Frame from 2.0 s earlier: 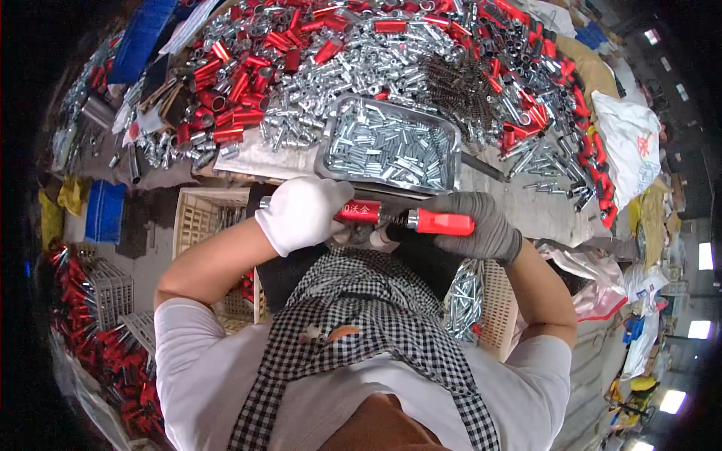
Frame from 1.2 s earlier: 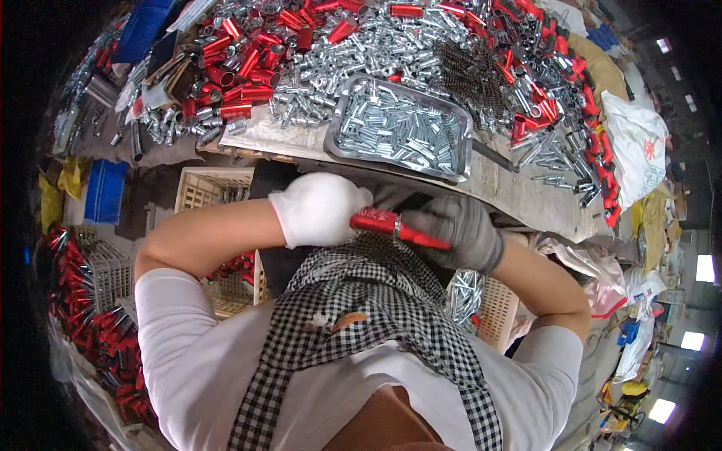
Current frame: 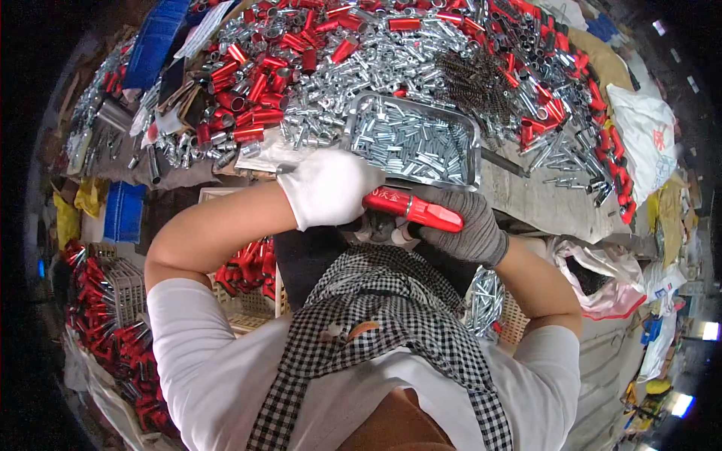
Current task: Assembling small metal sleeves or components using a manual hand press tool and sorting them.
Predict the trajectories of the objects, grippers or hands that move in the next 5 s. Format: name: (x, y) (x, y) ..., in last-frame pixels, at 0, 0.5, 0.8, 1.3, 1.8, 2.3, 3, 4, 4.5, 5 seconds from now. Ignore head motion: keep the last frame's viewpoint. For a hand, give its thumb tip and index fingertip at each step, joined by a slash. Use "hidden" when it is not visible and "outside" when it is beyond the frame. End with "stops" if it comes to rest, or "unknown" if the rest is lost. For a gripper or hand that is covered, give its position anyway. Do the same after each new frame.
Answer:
steel tool barrel with red sleeve: (365, 195) (366, 191) (367, 188) (372, 175) (366, 233) (370, 203) (375, 208) (356, 249) (302, 154) (332, 202)
red and black pistol grip: (438, 218) (438, 237) (443, 234) (447, 244) (453, 231) (443, 228) (439, 234) (429, 238) (352, 235) (298, 255)
left hand: (359, 200)/(363, 187) (360, 191)/(363, 179) (357, 188)/(364, 177) (367, 170)/(367, 165) (367, 257)/(358, 243) (363, 202)/(358, 194) (368, 214)/(367, 201) (355, 266)/(355, 253) (283, 141)/(267, 116) (340, 213)/(351, 208)
right hand: (413, 233)/(406, 189) (434, 237)/(408, 213) (430, 233)/(410, 208) (454, 221)/(409, 210) (442, 247)/(423, 233) (422, 247)/(410, 217) (425, 242)/(416, 220) (412, 259)/(392, 249) (339, 257)/(341, 203) (373, 120)/(393, 99)

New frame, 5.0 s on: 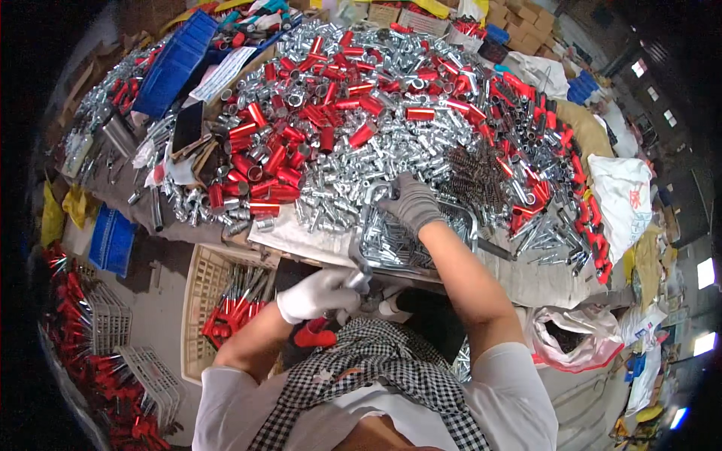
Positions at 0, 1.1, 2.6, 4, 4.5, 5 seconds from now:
steel tool barrel with red sleeve: (347, 289) (356, 290) (353, 298) (382, 315) (373, 301) (390, 305)
red and black pistol grip: (314, 335) (310, 334) (313, 335) hidden hidden (418, 314)
left hand: (355, 300)/(364, 295) (367, 301)/(380, 279) (369, 312)/(371, 298) (386, 330)/(388, 313) (371, 308)/(366, 294) (385, 314)/(389, 311)
right hand: (381, 207)/(399, 186) (360, 207)/(345, 186) (386, 295)/(370, 283) (409, 307)/(403, 286) (398, 310)/(396, 281) (413, 321)/(404, 313)

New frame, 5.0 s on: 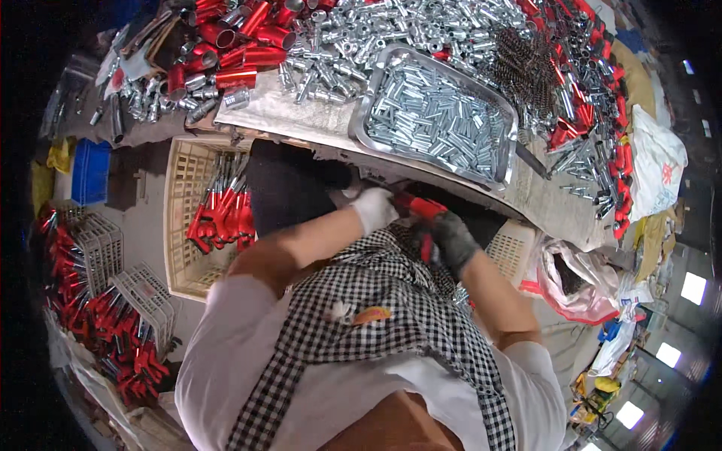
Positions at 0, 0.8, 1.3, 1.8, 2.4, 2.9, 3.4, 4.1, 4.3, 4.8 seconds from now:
steel tool barrel with red sleeve: (395, 200) (399, 209) hidden hidden hidden (375, 234) (369, 226) (370, 226) (370, 207) (389, 198)
red and black pistol grip: (429, 216) (417, 218) hidden hidden hidden (430, 272) (433, 262) (437, 257) (452, 253) (503, 272)
left hand: (388, 208)/(393, 205) (419, 211)/(425, 218) (390, 210)/(390, 212) (405, 191)/(396, 187) (409, 234)/(394, 229) (366, 250)/(362, 239) (367, 248)/(358, 234) (364, 253)/(358, 238) (374, 229)/(369, 213) (402, 227)/(396, 216)
right hand: (422, 225)/(411, 213) (413, 217)/(411, 216) (398, 153)/(401, 144) (387, 158)/(386, 153) (400, 204)/(394, 204) (422, 274)/(412, 244) (420, 264)/(412, 237) (441, 254)/(414, 223) (423, 251)/(422, 211) (502, 226)/(485, 204)

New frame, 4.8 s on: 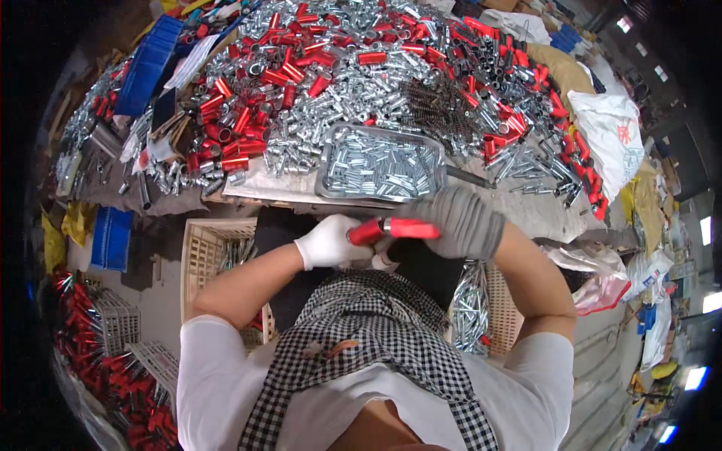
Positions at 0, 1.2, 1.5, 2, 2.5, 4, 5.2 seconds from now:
steel tool barrel with red sleeve: (355, 236) (355, 181) (344, 195) (345, 209) (403, 214) (407, 216) (338, 223)
red and black pistol grip: (415, 229) (414, 142) (425, 153) stops
left hand: (370, 255)/(365, 250) (378, 191)/(368, 202) (368, 207)/(354, 213) (360, 217)/(351, 212) (412, 226)/(409, 214) (423, 230)/(410, 221) (351, 229)/(342, 224)
right hand: (429, 216)/(403, 200) (411, 164)/(406, 133) (379, 146)/(370, 136) (399, 191)/(390, 175) (467, 210)/(462, 198) (568, 170)/(576, 155) (499, 161)/(493, 137)

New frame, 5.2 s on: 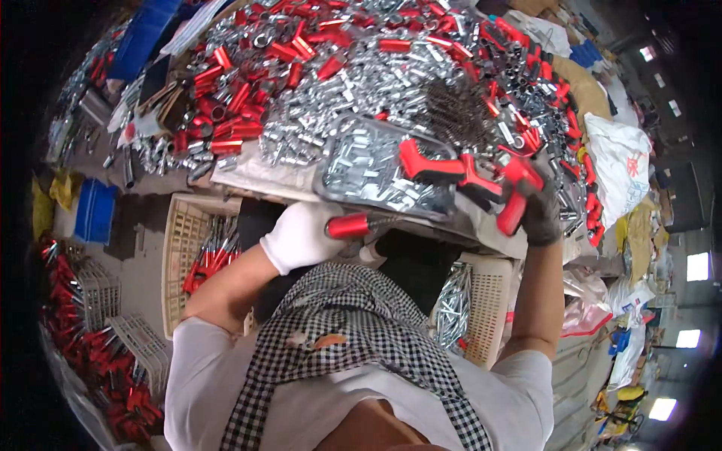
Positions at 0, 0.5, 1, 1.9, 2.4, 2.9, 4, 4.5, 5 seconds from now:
steel tool barrel with red sleeve: (333, 228) (333, 254) (334, 248) (324, 258) (331, 254) (339, 252) (381, 260) hidden hidden
red and black pistol grip: (519, 189) (420, 254) (409, 267) (392, 277) (398, 285) (398, 267) (394, 270) hidden hidden
left hand: (347, 236)/(338, 229) (336, 265)/(328, 256) (334, 253)/(326, 245) (321, 269)/(315, 253) (325, 261)/(321, 255) (335, 261)/(331, 253) (381, 271)/(376, 271) (371, 251)/(370, 252) (358, 261)/(353, 255)
right hand: (514, 186)/(511, 157) (410, 272)/(387, 257) (398, 273)/(379, 247) (388, 274)/(375, 250) (389, 286)/(378, 265) (388, 284)/(382, 265) (385, 264)/(383, 267) (358, 232)/(359, 227) (316, 240)/(320, 229)

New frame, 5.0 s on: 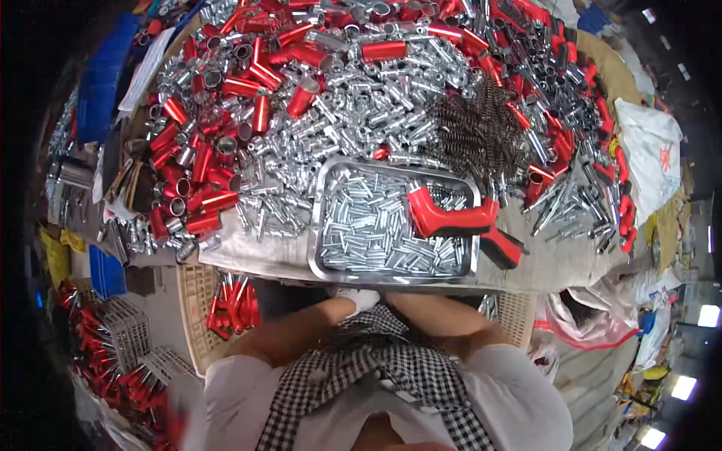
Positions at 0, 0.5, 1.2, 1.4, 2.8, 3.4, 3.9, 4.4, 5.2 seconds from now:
steel tool barrel with red sleeve: hidden hidden (351, 284) (334, 296) (240, 283) hidden hidden hidden hidden
red and black pistol grip: hidden hidden (416, 322) (403, 332) (236, 311) hidden hidden hidden hidden
silver metal tube: hidden hidden hidden hidden hidden (553, 201) (455, 276) (431, 290) (407, 314)
small silver metal fitting: hidden hidden hidden hidden hidden hidden (337, 17) (322, 54) (342, 317)
left hand: (378, 291)/(374, 283) (382, 297)/(378, 298) (319, 243)/(340, 240) (287, 257)/(299, 264) (244, 296)/(234, 285) (339, 304)/(338, 294) (343, 43)/(341, 21) (331, 66)/(321, 40) (370, 326)/(370, 326)
right hand: (331, 281)/(334, 266) (347, 285)/(347, 268) (424, 336)/(404, 322) (395, 323)/(379, 298) (369, 340)/(363, 321) (545, 214)/(543, 203) (453, 279)/(435, 276) (401, 319)/(422, 293) (384, 336)/(371, 309)

